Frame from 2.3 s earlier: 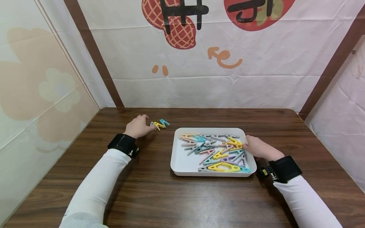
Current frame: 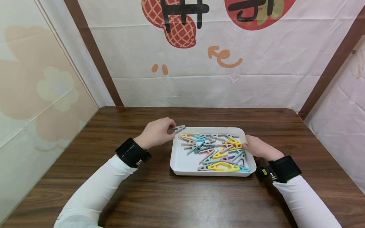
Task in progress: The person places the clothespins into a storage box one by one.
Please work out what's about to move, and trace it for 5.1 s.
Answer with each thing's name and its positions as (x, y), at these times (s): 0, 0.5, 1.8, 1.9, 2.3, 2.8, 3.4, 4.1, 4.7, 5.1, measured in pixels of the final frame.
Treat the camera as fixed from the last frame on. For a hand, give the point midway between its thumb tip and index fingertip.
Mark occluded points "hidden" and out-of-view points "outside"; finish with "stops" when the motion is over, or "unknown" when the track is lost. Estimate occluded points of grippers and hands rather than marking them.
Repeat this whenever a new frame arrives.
gray clothespin: (179, 129) (183, 147) stops
yellow clothespin: (159, 125) (159, 125) (159, 125) (159, 125) (160, 126) (157, 129) (156, 122) (173, 118) (186, 146) (185, 157)
left hand: (167, 131) (171, 148) (162, 123) (156, 120) (149, 123) (149, 127) (147, 127) (167, 121) (179, 148) (176, 159)

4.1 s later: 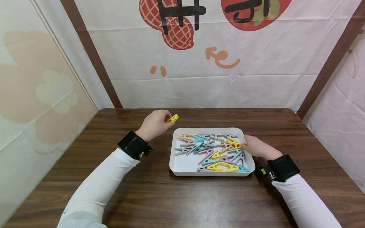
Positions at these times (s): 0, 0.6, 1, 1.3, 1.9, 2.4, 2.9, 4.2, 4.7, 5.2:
yellow clothespin: (172, 119) (185, 147) (185, 158) stops
left hand: (165, 122) (178, 149) (175, 159) (174, 159) (175, 157) (175, 157) (167, 127) (155, 125) (153, 124) (153, 121)

